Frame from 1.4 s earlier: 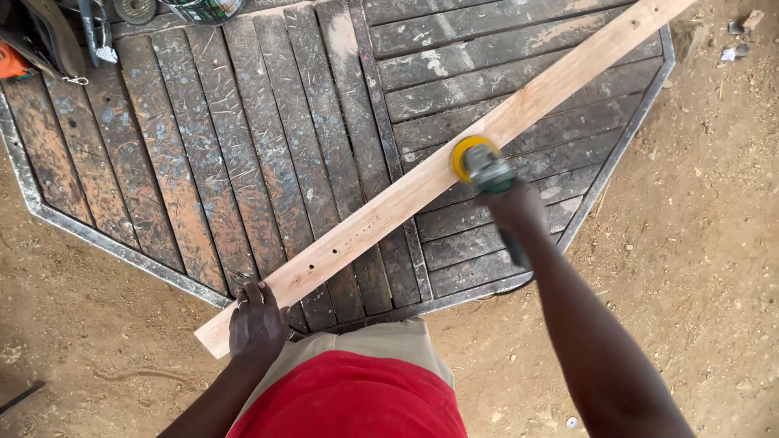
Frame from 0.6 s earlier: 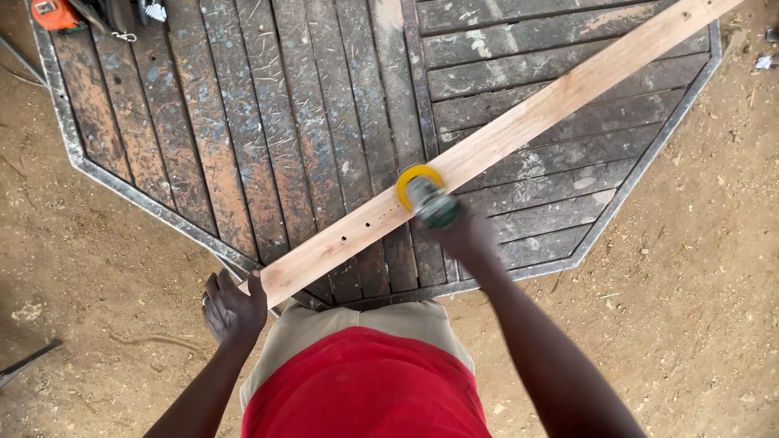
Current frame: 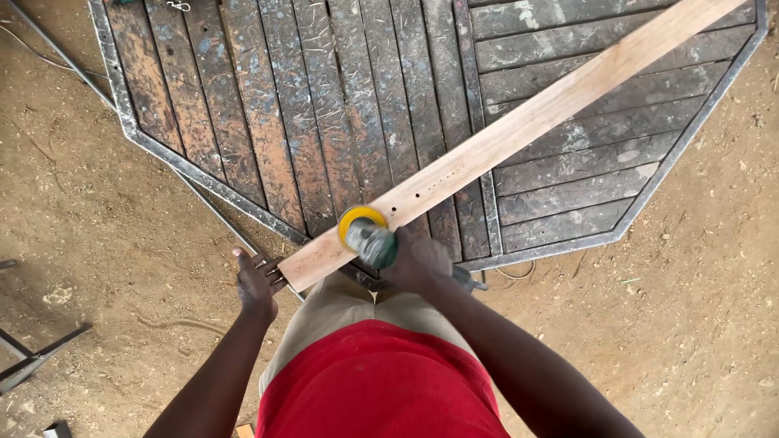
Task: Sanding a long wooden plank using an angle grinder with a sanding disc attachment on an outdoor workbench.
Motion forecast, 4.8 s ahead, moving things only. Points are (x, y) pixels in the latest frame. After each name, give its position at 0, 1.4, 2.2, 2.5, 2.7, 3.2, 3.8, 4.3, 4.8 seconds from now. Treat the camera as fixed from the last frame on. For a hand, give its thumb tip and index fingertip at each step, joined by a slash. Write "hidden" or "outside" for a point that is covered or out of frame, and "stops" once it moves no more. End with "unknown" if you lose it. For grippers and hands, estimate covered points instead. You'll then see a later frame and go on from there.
long pale wooden plank: (584, 85) (584, 85) (584, 85) (584, 85) (584, 85) (568, 95) (572, 92) (583, 88) (587, 82)
green angle grinder with yellow sanding disc: (379, 247) (492, 215) (452, 209) (345, 262) (313, 286) (446, 223) (500, 196) (401, 272) (538, 173)
left hand: (235, 250)/(266, 253) (233, 251)/(271, 259) (210, 261)/(252, 261) (201, 257)/(247, 254) (180, 255)/(220, 255) (264, 258)/(289, 268) (278, 247)/(288, 259) (288, 249)/(293, 259) (286, 249)/(291, 260)
right hand: (376, 272)/(396, 243) (459, 232)/(491, 225) (425, 230)/(453, 224) (335, 288)/(362, 262) (303, 313)/(334, 276) (420, 249)/(454, 238) (473, 218)/(497, 216) (385, 298)/(411, 268) (508, 195)/(538, 188)

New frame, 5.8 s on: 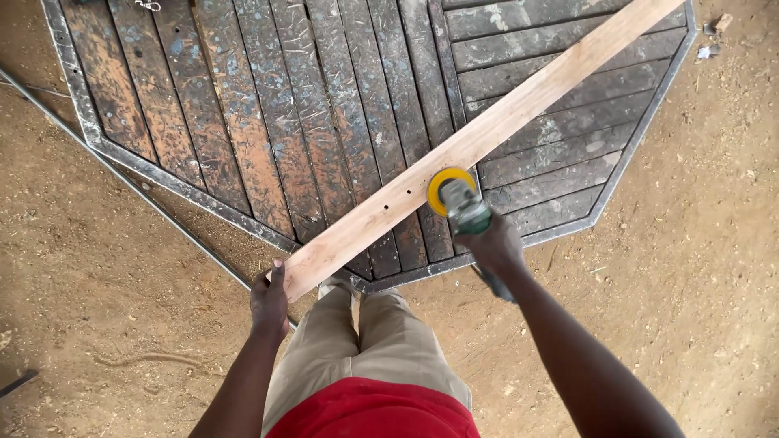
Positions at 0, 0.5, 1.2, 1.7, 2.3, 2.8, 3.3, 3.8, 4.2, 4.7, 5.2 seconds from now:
long pale wooden plank: (566, 71) (436, 162) (372, 208) (392, 188) (408, 179) stops
green angle grinder with yellow sanding disc: (471, 217) (474, 280) (503, 205) (398, 227) (490, 163) (509, 139) (417, 211) (535, 129) (437, 213) (490, 178) (516, 166)
left hand: (278, 259)/(281, 272) (123, 368)/(125, 345) (276, 280)/(256, 253) (319, 291)/(282, 234) (309, 291)/(285, 236) (325, 263)/(277, 235) stops
right hand: (446, 242)/(469, 225) (454, 303)/(468, 290) (473, 225)/(496, 220) (389, 252)/(411, 220) (472, 190)/(494, 175) (485, 164)/(512, 154) (407, 233)/(425, 203) (512, 158)/(536, 147) (426, 238)/(445, 210) (476, 203)/(496, 184) (495, 188)/(518, 173)

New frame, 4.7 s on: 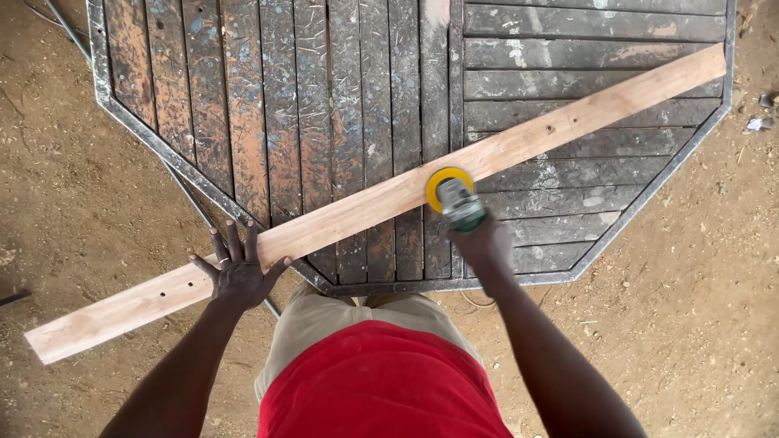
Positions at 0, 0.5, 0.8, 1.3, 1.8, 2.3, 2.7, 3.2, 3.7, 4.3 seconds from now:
green angle grinder with yellow sanding disc: (465, 213) (496, 206) (454, 210) (508, 193) (395, 231) (515, 171) (420, 202) (439, 195) (514, 159) (427, 218)
right hand: (444, 235)/(471, 219) (469, 224)/(499, 213) (435, 230)/(460, 215) (480, 211)/(509, 204) (382, 253)/(407, 222) (489, 191)/(518, 187) (407, 225)/(433, 205) (426, 217)/(451, 202) (493, 180)/(516, 178) (416, 241)/(439, 213)

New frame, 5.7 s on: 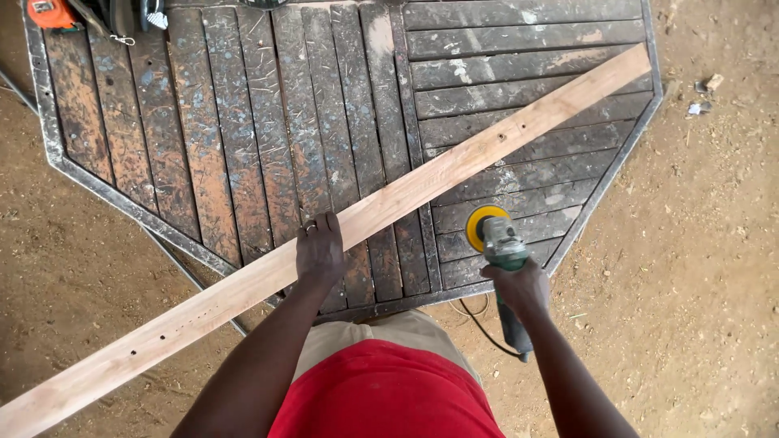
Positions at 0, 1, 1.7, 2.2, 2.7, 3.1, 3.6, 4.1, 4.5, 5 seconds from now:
long pale wooden plank: (343, 230) (254, 315) (261, 310) stops
green angle grinder with yellow sanding disc: (506, 253) (455, 298) (465, 239) (456, 229) (392, 265) (456, 220) (448, 239) (373, 294) (498, 223) (394, 279)
left hand: (345, 253)/(329, 214) (281, 332)/(251, 286) (305, 312)/(270, 268) stops
right hand: (474, 272)/(498, 269) (424, 321)/(451, 312) (440, 264)/(469, 253) (434, 257)/(457, 245) (382, 292)/(406, 263) (436, 241)/(461, 228) (430, 266)/(455, 246) (362, 320)/(387, 289) (470, 242)/(510, 226) (377, 306)/(404, 270)

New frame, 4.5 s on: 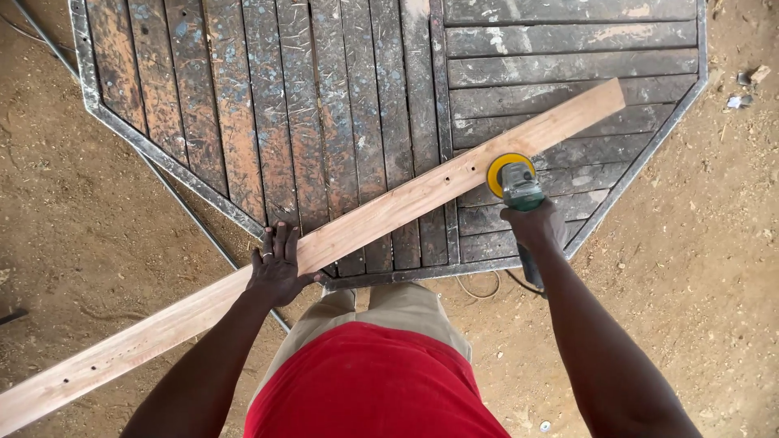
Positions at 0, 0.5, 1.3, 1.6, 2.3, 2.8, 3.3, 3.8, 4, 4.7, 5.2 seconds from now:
long pale wooden plank: (280, 265) (281, 264) (281, 264) (280, 267) (279, 266) (279, 267) (283, 266) (275, 270) (280, 267) (290, 264) (326, 250)
green angle grinder with yellow sanding disc: (523, 196) (415, 244) (431, 224) (522, 172) (538, 167) (408, 224) (449, 202) (506, 174) (445, 197) (584, 145) (545, 163)
left hand: (323, 276)/(295, 230) (323, 276)/(295, 230) (321, 275)/(295, 230) (320, 277)/(295, 230) (320, 276)/(297, 230) (319, 278)/(296, 232) (322, 277)/(296, 233) (321, 276)/(295, 231) (321, 277)/(295, 231) (319, 277)/(295, 232) (447, 207)/(409, 171)
right hand: (494, 213)/(535, 201) (398, 268)/(426, 236) (421, 248)/(441, 228) (492, 193)/(519, 184) (511, 186)/(539, 180) (406, 243)/(423, 217) (434, 226)/(457, 207) (482, 196)/(504, 192) (428, 220)/(454, 207) (556, 165)/(581, 160) (534, 184)/(549, 172)

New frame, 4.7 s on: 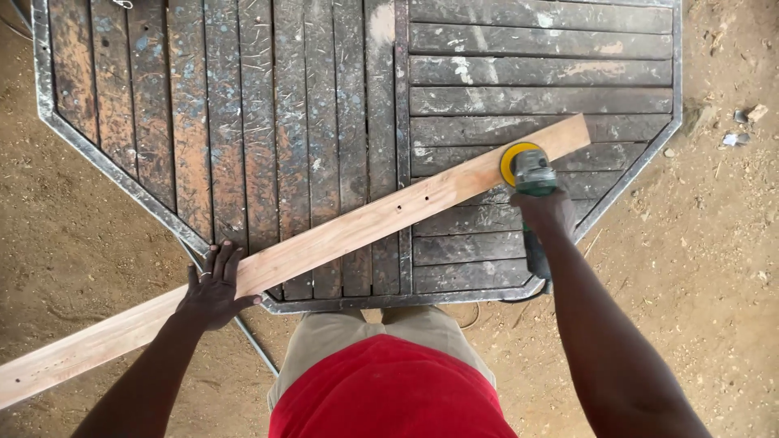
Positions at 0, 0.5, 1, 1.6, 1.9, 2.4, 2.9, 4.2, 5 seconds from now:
long pale wooden plank: (231, 282) (255, 274) (248, 275) (252, 274) (256, 273) (257, 277) (257, 275) (250, 279) (262, 274)
green angle grinder with yellow sanding disc: (536, 181) (496, 197) (489, 210) (540, 180) (495, 207) (540, 173) (570, 152) (493, 205) (550, 188)
left hand: (261, 298)/(241, 250) (394, 235)/(358, 196) (390, 228)/(358, 193) (381, 233)/(360, 192) (387, 233)/(362, 193) (391, 233)/(361, 194) (393, 234)/(362, 191) (387, 234)/(361, 194) (385, 235)/(362, 194)
right hand: (505, 201)/(534, 197) (481, 218)/(502, 206) (473, 232)/(493, 216) (517, 204)/(543, 196) (487, 231)/(503, 208) (524, 199)/(543, 188) (551, 177)/(572, 169) (477, 228)/(496, 210) (529, 210)/(549, 201)

